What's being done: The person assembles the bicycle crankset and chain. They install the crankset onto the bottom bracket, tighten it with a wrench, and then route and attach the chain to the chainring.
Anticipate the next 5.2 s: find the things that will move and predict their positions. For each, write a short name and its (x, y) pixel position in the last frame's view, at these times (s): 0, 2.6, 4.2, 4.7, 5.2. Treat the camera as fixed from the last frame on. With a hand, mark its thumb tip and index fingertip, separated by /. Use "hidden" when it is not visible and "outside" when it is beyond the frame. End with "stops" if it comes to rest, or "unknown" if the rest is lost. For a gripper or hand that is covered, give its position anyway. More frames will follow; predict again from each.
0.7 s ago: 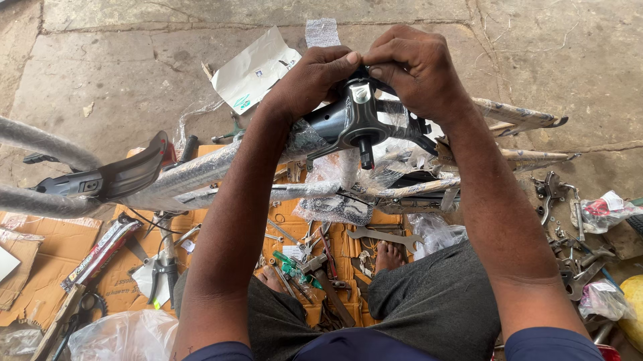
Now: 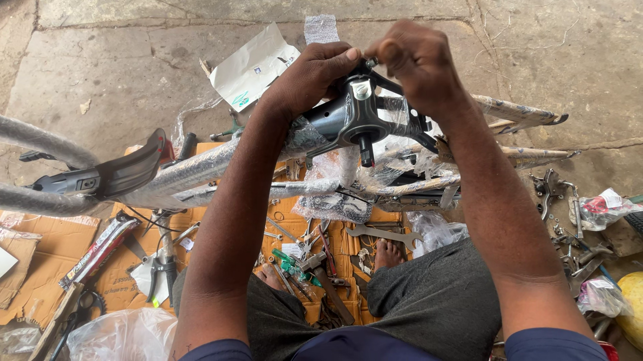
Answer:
bubble-wrapped bicycle frame: (296, 143) (320, 157) (306, 152) (317, 178) (366, 228)
silver combination wrench: hidden hidden hidden (432, 238) (506, 215)
left hand: (354, 51)/(360, 73) (386, 71)/(386, 83) (369, 59)/(384, 77) (409, 95)/(407, 113) (469, 158)/(445, 171)
right hand: (403, 57)/(390, 68) (280, 268)/(279, 263) (279, 259)/(276, 255) (452, 246)/(447, 236) (539, 217)/(534, 214)

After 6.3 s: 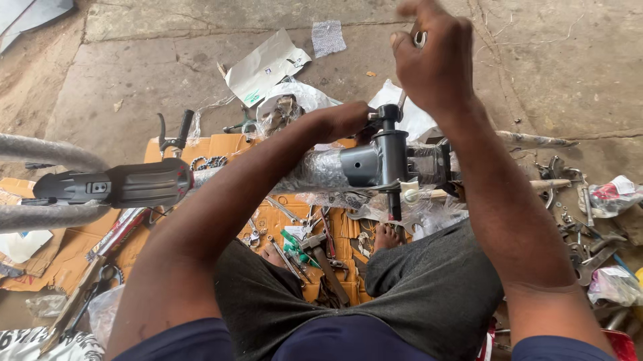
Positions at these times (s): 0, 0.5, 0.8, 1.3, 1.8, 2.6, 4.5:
bubble-wrapped bicycle frame: (313, 170) (319, 189) (317, 187) (299, 174) (295, 163) (291, 134) hidden
silver combination wrench: (406, 88) (398, 97) (456, 62) (400, 108) (385, 73) (402, 38) (236, 211)
left hand: (381, 121)/(373, 136) (375, 129)/(369, 139) (376, 121)/(372, 137) (360, 118)/(355, 128) (352, 108)/(344, 119) (343, 73)/(336, 91) unknown
right hand: (399, 33)/(394, 19) (372, 72)/(361, 79) (471, 11)/(458, 18) (408, 61)/(404, 55) (387, 12)/(373, 12) outside (159, 215)/(159, 214)

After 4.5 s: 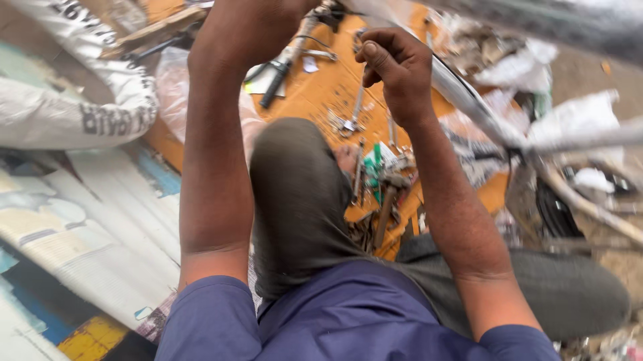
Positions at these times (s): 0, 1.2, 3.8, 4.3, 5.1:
bubble-wrapped bicycle frame: hidden (606, 63) hidden (469, 20) outside
black chainring with crank arm: hidden (225, 30) hidden outside outside
right hand: (368, 48)/(362, 43) (377, 66)/(374, 65) unknown

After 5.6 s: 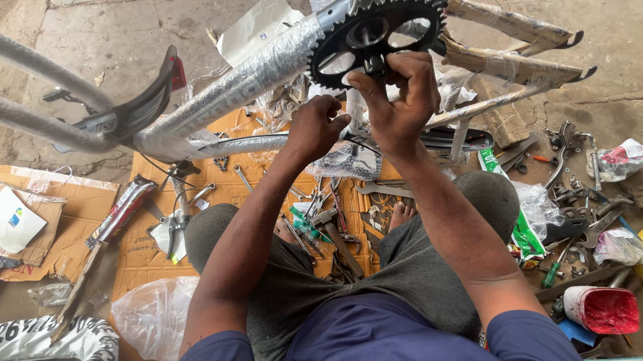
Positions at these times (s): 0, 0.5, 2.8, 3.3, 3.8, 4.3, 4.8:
bubble-wrapped bicycle frame: (271, 68) (266, 68) (278, 133) hidden hidden hidden hidden
black chainring with crank arm: (374, 40) (369, 35) (358, 119) stops
right hand: (353, 81)/(384, 65) (349, 72)/(377, 53) (435, 117)/(436, 128) unknown

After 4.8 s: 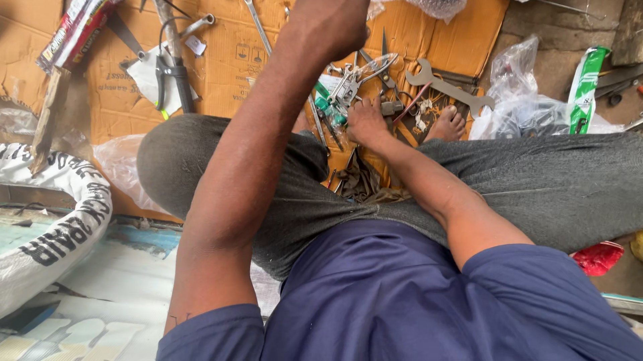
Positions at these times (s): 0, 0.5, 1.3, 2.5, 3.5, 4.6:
black chainring with crank arm: (415, 5) (415, 5) (415, 5) outside outside (436, 49)
small steel cotter pin: hidden hidden hidden (434, 74) (414, 74) hidden
left hand: (348, 20)/(352, 10) (383, 15)/outside outside (419, 61)/(414, 67) (395, 54)/(394, 53) (391, 49)/(395, 62)
right hand: (352, 128)/(357, 119) (349, 107)/(354, 107) (404, 117)/(397, 90) (427, 60)/(423, 59) (422, 64)/(415, 63) (423, 64)/(407, 63)

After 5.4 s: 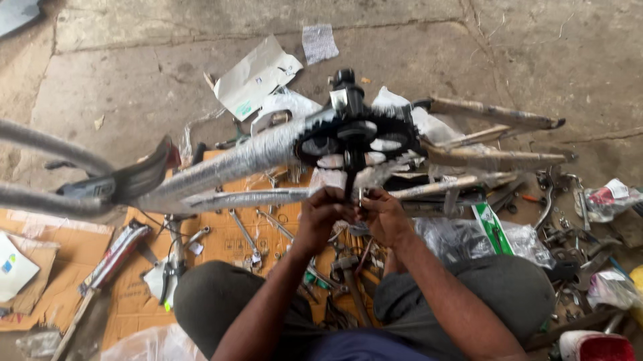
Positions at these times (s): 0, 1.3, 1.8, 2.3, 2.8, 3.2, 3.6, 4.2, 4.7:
bubble-wrapped bicycle frame: (271, 148) (289, 169) (289, 169) (289, 169) (289, 169) (283, 152) (276, 149) (289, 173) (289, 173)
black chainring with crank arm: (356, 140) (417, 165) (377, 160) (361, 158) (428, 164) (418, 133) (407, 140) (428, 153) (460, 156)
wooden-handled hammer: (352, 284) (352, 284) (352, 284) (352, 284) (352, 284) (361, 282) (351, 269) (437, 206) (450, 185)
small steel cotter pin: (360, 202) (397, 159) (400, 158) (403, 158) stops
left hand: (340, 207)/(344, 200) (414, 101)/(425, 101) (465, 101)/(469, 104) (452, 105)/(442, 125) (406, 106)/(416, 115) (394, 103)/(416, 84) (363, 101)/(391, 83) (371, 102)/(369, 56) (408, 113)/(421, 67)
right hand: (366, 200)/(363, 195) (393, 152)/(399, 138) (405, 160)/(410, 165) (386, 169)/(386, 170) (333, 239)/(338, 240) (345, 285)/(360, 277) (337, 263)/(340, 266) (395, 223)/(404, 215) (406, 197)/(423, 188)

